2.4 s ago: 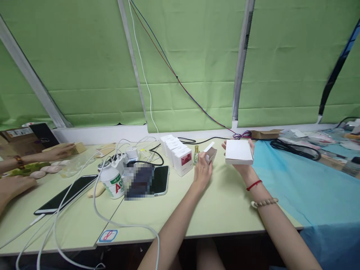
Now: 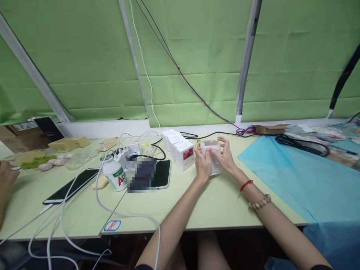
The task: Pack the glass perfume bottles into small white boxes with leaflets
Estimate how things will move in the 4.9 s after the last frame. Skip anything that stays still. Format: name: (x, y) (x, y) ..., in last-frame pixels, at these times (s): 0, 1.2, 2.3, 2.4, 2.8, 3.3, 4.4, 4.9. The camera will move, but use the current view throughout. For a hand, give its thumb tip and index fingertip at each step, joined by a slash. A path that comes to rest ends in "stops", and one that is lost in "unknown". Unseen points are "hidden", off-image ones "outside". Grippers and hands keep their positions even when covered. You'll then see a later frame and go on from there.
small white printed perfume box: (212, 158) (212, 160) (208, 171) (209, 171) (213, 171) (209, 173) (200, 180) (199, 181)
left hand: (206, 149)/(199, 143) (202, 150)/(205, 151) (203, 171)/(200, 164) (205, 173)/(201, 163) (213, 184)/(201, 166) (209, 188)/(197, 171) (195, 177)/(193, 179) (192, 177)/(191, 179)
right hand: (211, 150)/(218, 138) (208, 152)/(214, 145) (220, 162)/(213, 167) (217, 167)/(213, 167) (219, 178)/(221, 169) (214, 184)/(212, 173) (217, 178)/(212, 181) (215, 184)/(214, 179)

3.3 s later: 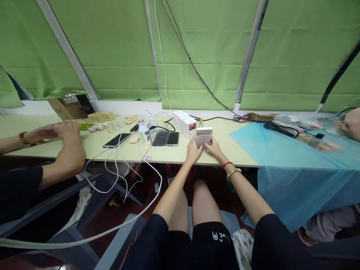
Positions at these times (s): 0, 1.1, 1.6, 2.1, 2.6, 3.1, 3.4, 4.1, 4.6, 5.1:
small white printed perfume box: (204, 137) (197, 141) (196, 141) (197, 141) (194, 136) (195, 135) (197, 135) (189, 135) (189, 139) (190, 139)
left hand: (202, 145)/(195, 135) (194, 138)/(193, 141) (192, 138)/(192, 140) (193, 138)/(192, 140) (190, 138)/(186, 135) (196, 145)/(191, 139) (198, 145)/(193, 140) (191, 142)/(183, 139) (190, 144)/(185, 141) (189, 141)/(183, 139)
right hand: (205, 143)/(206, 139) (209, 141)/(205, 144) (207, 145)/(207, 144) (206, 141)/(206, 146) (209, 140)/(206, 140) (204, 143)/(205, 140) (204, 143)/(205, 141) (205, 141)/(207, 139) (197, 131)/(205, 123) (203, 132)/(207, 128)

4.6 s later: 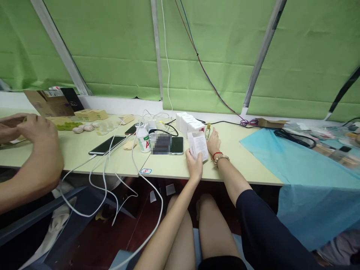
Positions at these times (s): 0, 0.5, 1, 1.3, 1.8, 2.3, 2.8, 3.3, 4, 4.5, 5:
small white printed perfume box: (199, 146) (201, 148) (208, 153) (206, 154) (214, 150) stops
glass perfume bottle with gold cap: (208, 132) (212, 133) (213, 135) (220, 131) (218, 133) hidden hidden hidden hidden hidden hidden
left hand: (200, 153)/(194, 149) (201, 150)/(192, 147) (206, 152)/(197, 142) (204, 151)/(199, 142) (209, 150)/(203, 146) (208, 148)/(203, 142) (211, 147)/(205, 135) (212, 146)/(208, 136) (212, 146)/(209, 139) (212, 147)/(211, 139) (211, 148)/(212, 140)
right hand: (205, 137)/(214, 128) (212, 137)/(216, 133) (213, 137)/(210, 129) (222, 129)/(219, 118) (220, 131)/(216, 121) (220, 138)/(214, 138) (222, 143)/(215, 141) (226, 137)/(222, 135) (225, 146)/(222, 142) (220, 136)/(215, 132) (222, 139)/(215, 135)

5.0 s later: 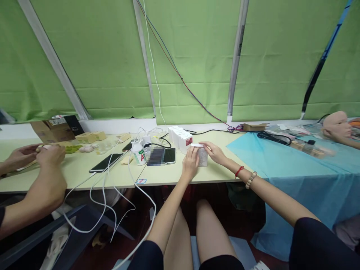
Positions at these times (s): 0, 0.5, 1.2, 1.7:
left hand: (197, 155)/(198, 148) (198, 157)/(198, 150) (197, 155)/(195, 148) (201, 158)/(190, 145)
right hand: (205, 146)/(199, 144) (205, 150)/(198, 146) (203, 154)/(198, 149) (197, 154)/(200, 145)

